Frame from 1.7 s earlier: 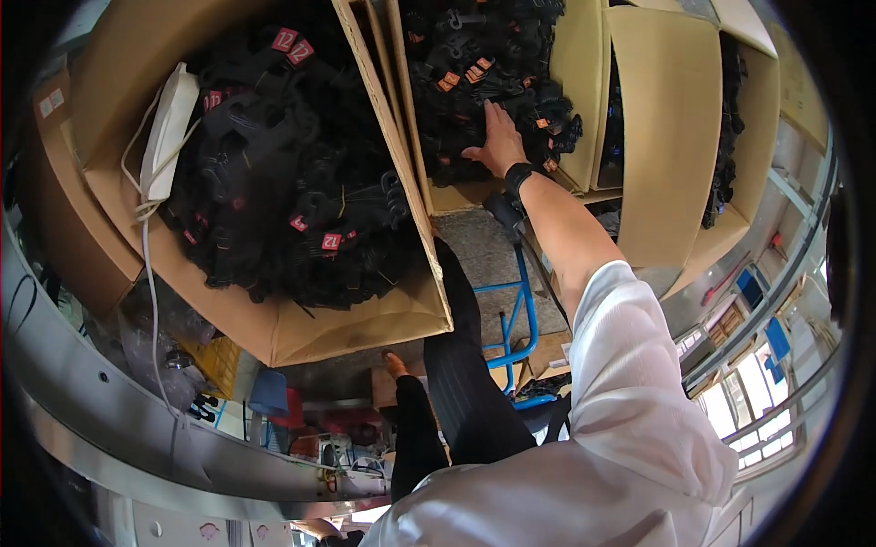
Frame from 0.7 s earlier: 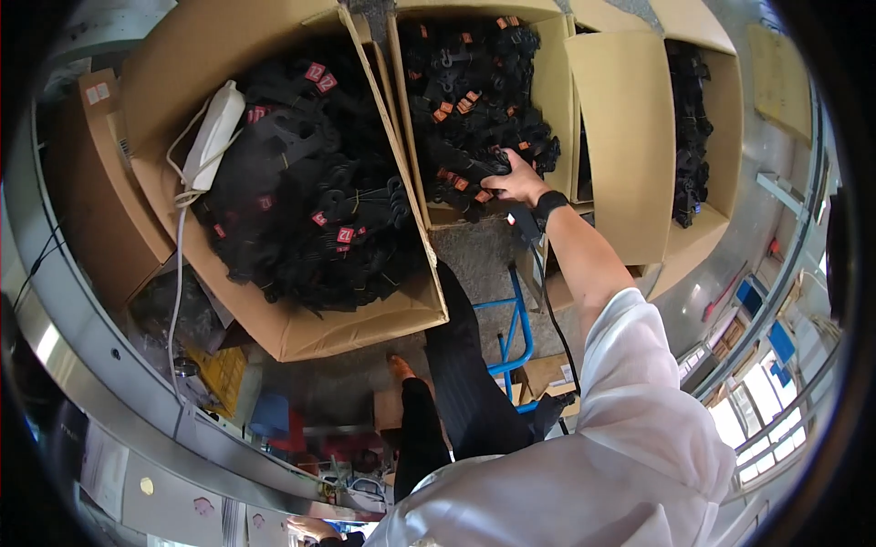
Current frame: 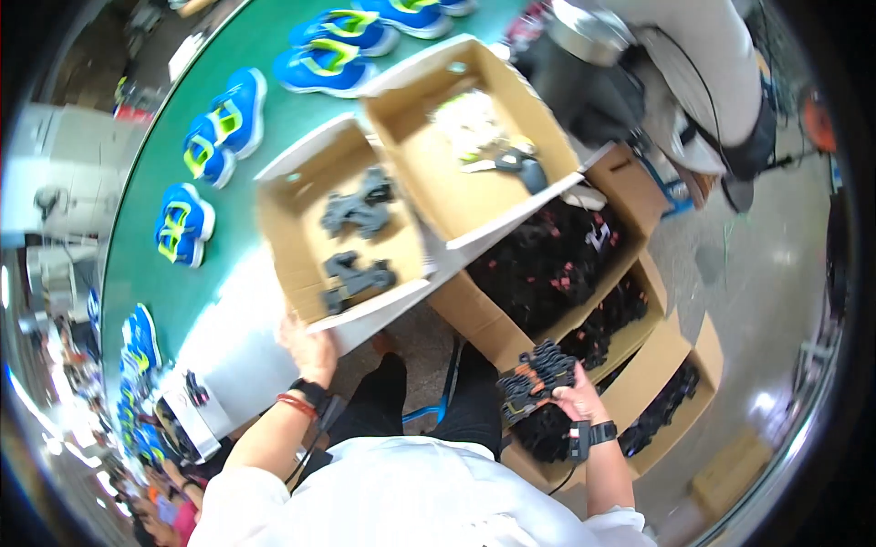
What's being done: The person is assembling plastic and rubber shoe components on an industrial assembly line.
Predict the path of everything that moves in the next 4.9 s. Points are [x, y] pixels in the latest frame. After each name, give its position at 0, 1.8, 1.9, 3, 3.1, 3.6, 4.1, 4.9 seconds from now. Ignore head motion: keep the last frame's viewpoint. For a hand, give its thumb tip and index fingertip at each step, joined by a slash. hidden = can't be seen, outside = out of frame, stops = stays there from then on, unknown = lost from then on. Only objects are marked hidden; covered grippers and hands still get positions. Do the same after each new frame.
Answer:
large bundle of black hangers with orange tags: [537, 379] [277, 305] [278, 304] [279, 290] stops
small bundle of black hangers with orange tags: hidden hidden hidden [225, 357] [223, 364] [234, 367] [234, 362] [246, 356]
blue-framed chair with dark seat: [435, 399] hidden hidden [465, 439] [462, 444] [460, 443] [427, 397] hidden
left hand: [315, 322]/[300, 305] [276, 320]/[288, 316] [276, 320]/[288, 316] [212, 335]/[223, 337] [213, 339]/[223, 341] [219, 341]/[231, 346] [225, 345]/[232, 349] [225, 337]/[237, 339]
right hand: [552, 394]/[554, 354] [312, 317]/[336, 269] [313, 318]/[337, 270] [407, 426]/[411, 421] [411, 433]/[416, 428] [424, 433]/[432, 428] [399, 353]/[394, 352] [393, 364]/[395, 347]

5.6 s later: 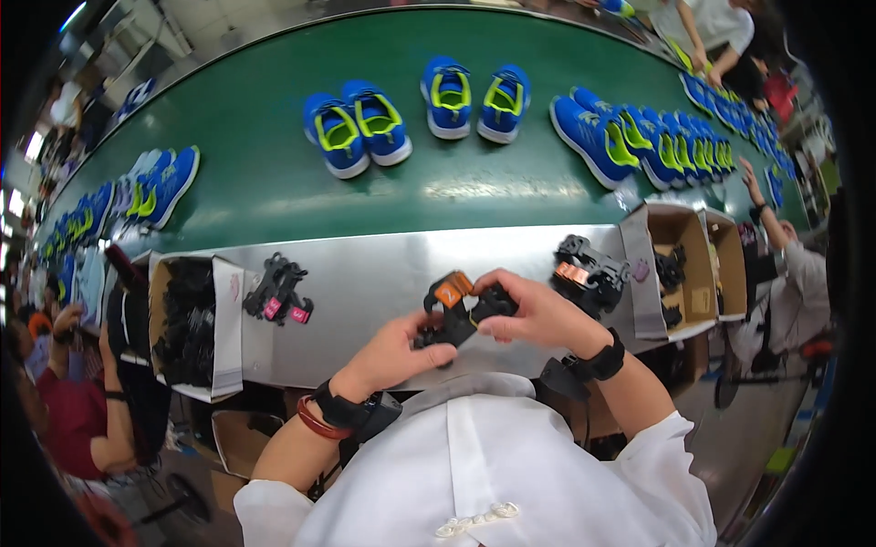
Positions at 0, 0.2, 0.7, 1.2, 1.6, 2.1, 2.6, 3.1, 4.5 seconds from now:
small bundle of black hangers with orange tags: [461, 309] [438, 329] [393, 302] [410, 310] [403, 329] [400, 290] [408, 301] [457, 275] [461, 321]
thin yellow rubber band: hidden hidden [387, 307] [432, 298] [468, 301] hidden hidden hidden hidden
blue sneaker with lime lining: [335, 135] [335, 135] [335, 135] [335, 135] [335, 135] [335, 135] [335, 135] [335, 135] [278, 127]
left hand: [452, 343]/[447, 322] [443, 368]/[443, 349] [418, 327]/[441, 319] [433, 338]/[421, 315] [427, 352]/[418, 340] [427, 304]/[430, 298] [446, 316]/[448, 317] [478, 318]/[467, 276] [292, 179]/[293, 175]
right hand: [481, 327]/[476, 292] [449, 337]/[435, 294] [424, 325]/[402, 298] [452, 338]/[453, 321] [479, 294]/[484, 278] [571, 393]/[568, 389] [575, 369]/[573, 373] [465, 285]/[453, 262] [323, 188]/[320, 200]

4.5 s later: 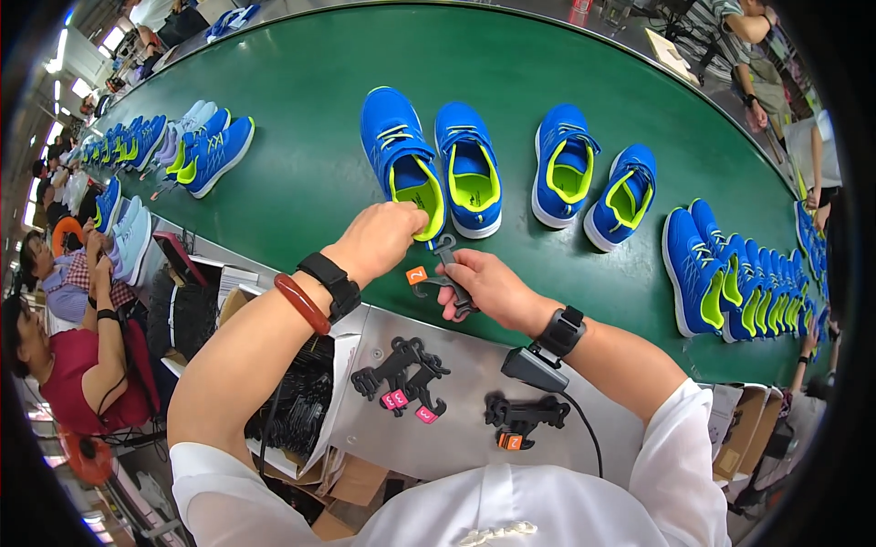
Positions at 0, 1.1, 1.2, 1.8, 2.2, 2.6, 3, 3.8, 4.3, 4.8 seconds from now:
blue sneaker with lime lining: [563, 164] [563, 164] [563, 164] [563, 164] [563, 164] [527, 153] [524, 179] [525, 189] [507, 186] [513, 181]
blue sneaker with lime lining: [621, 197] [621, 197] [621, 197] [621, 197] [621, 197] [621, 197] [621, 197] [621, 197] [594, 180] [586, 192]
black shoe hanger with orange tag: [445, 278] [435, 221] [435, 221] [419, 227] [424, 234] [429, 241] [436, 249] stops
black shoe hanger with orange tag: hidden hidden hidden hidden hidden [541, 421] [580, 330] [558, 287] [547, 246] [557, 250]
left hand: [407, 234]/[410, 230] [404, 233]/[413, 230] [404, 232]/[412, 229] [383, 235]/[405, 217] [454, 177]/[482, 166] [509, 187]/[518, 185] [522, 266]/[525, 262] [526, 267]/[559, 247] [515, 257]/[522, 247] [519, 262]/[543, 255]
right hand: [448, 266]/[439, 276] [469, 223]/[472, 207] [467, 223]/[469, 208] [458, 219]/[453, 197] [543, 398]/[539, 382] [557, 433]/[558, 413] [586, 346]/[573, 327] [582, 252]/[573, 239] [585, 254]/[599, 234] [579, 253]/[587, 228]

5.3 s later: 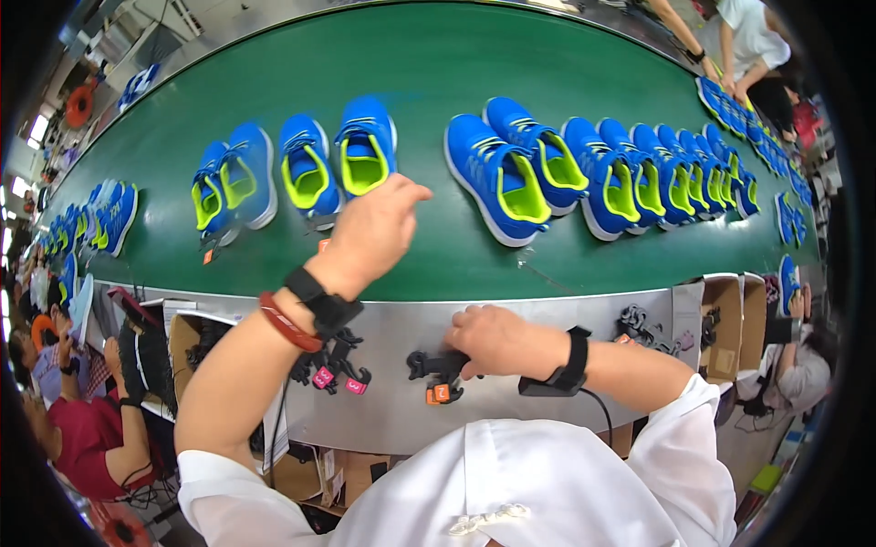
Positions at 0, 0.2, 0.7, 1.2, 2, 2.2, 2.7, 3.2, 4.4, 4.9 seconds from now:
blue sneaker with lime lining: [495, 179] [494, 178] [485, 175] [476, 180] [462, 160] [460, 160] [458, 160] [461, 157] stops
blue sneaker with lime lining: [537, 153] [537, 153] [537, 153] [537, 153] [533, 154] [531, 167] [525, 157] [523, 159] [514, 164] [514, 164]
blue sneaker with lime lining: [600, 178] [600, 178] [600, 178] [600, 178] [600, 178] [600, 178] [600, 178] [600, 178] [579, 172] [568, 173]
black shoe hanger with orange tag: [445, 362] [446, 366] [554, 270] [540, 277] [503, 223] [505, 224] [508, 224] [510, 218] [514, 230] [514, 230]
black shoe hanger with orange tag: hidden hidden hidden hidden hidden hidden hidden hidden [657, 264] [638, 263]
left hand: [408, 214]/[425, 198] [504, 236]/[512, 208] [505, 255]/[507, 245] [507, 250]/[506, 241] [473, 235]/[491, 215] [474, 233]/[487, 220] [476, 234]/[485, 224] [477, 231]/[501, 217] [591, 246]/[598, 238] [591, 240]/[597, 231]
right hand: [466, 367]/[460, 343] [469, 376]/[467, 357] [563, 293]/[551, 269] [554, 284]/[540, 264] [583, 203]/[569, 188] [551, 229]/[547, 212] [537, 229]/[542, 211] [532, 208]/[528, 192] [655, 286]/[643, 263] [639, 278]/[628, 252]

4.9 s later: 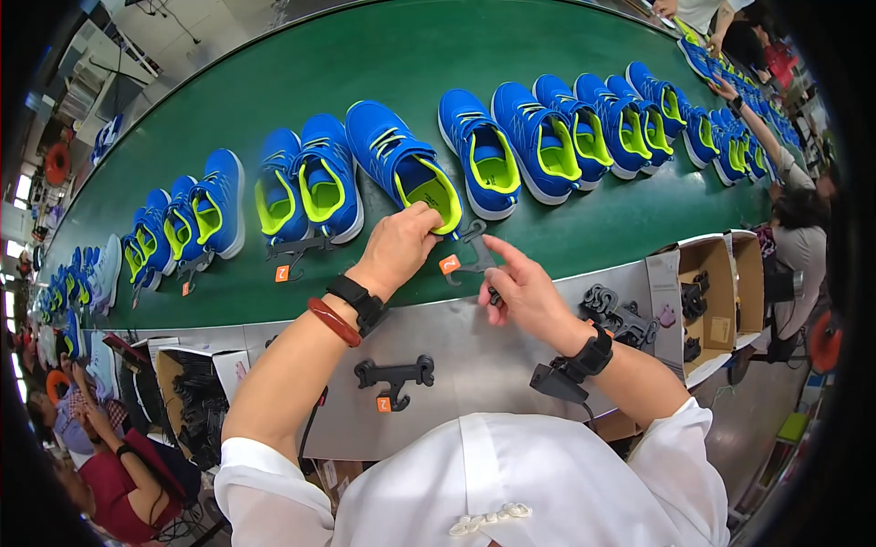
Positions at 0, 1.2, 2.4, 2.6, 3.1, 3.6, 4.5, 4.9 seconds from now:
blue sneaker with lime lining: [402, 167] [406, 166] [380, 165] stops
blue sneaker with lime lining: [534, 142] [534, 142] [524, 142] [528, 142] [522, 135] [514, 135] [509, 140] [503, 138]
black shoe hanger with orange tag: [474, 258] [445, 221] [452, 229] stops
black shoe hanger with orange tag: hidden hidden [452, 370] [528, 330] [582, 230] [553, 223] [548, 194] [546, 194]
left hand: [431, 236]/[436, 225] [413, 238]/[432, 221] [542, 197]/[543, 180] [543, 200]/[543, 190] [545, 211]/[546, 202] [538, 199]/[536, 195] [528, 204]/[538, 187] [528, 203]/[532, 194]
right hand: [488, 275]/[483, 243] [478, 220]/[480, 200] [477, 375]/[477, 361] [550, 331]/[544, 320] [593, 239]/[579, 216] [573, 237]/[562, 213] [584, 190]/[579, 166] [571, 198]/[575, 184]

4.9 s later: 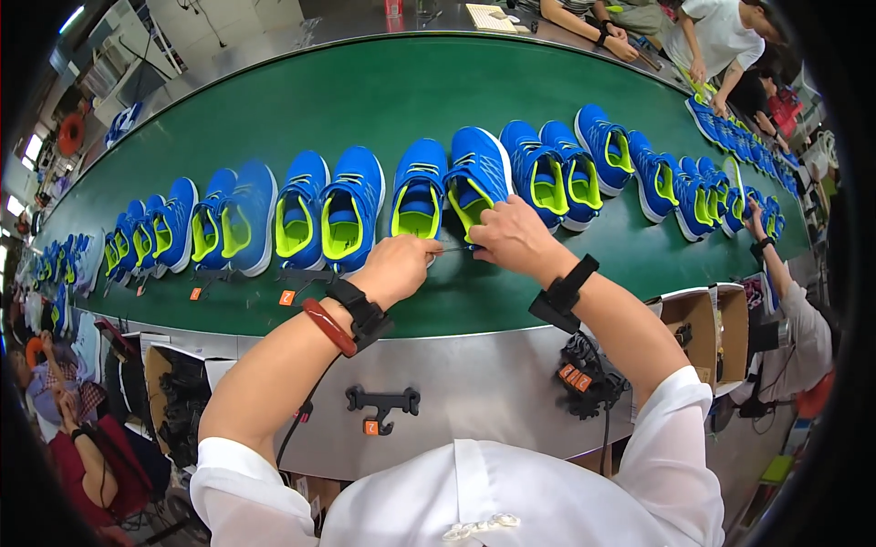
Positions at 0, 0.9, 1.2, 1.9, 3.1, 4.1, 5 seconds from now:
blue sneaker with lime lining: [418, 193] [388, 204] stops
blue sneaker with lime lining: [478, 182] [441, 202] stops
blue sneaker with lime lining: [534, 172] [534, 172] [534, 172] [534, 172] [512, 176] [479, 196] [487, 188]
blue sneaker with lime lining: [572, 174] [572, 174] [572, 174] [572, 174] [572, 174] [527, 178] [537, 188]
black shoe hanger with orange tag: [449, 250] [407, 264] stops
black shoe hanger with orange tag: hidden hidden [395, 390] [400, 369] [550, 249] [518, 244] [506, 253]
left hand: [429, 258]/[439, 249] [613, 424]/[656, 200] outside/[731, 304] unknown
right hand: [480, 255]/[484, 241] [439, 419]/[427, 394] [435, 404]/[427, 383] [442, 395]/[436, 376] [558, 266]/[552, 244] [558, 218]/[550, 195] [535, 240]/[539, 225]

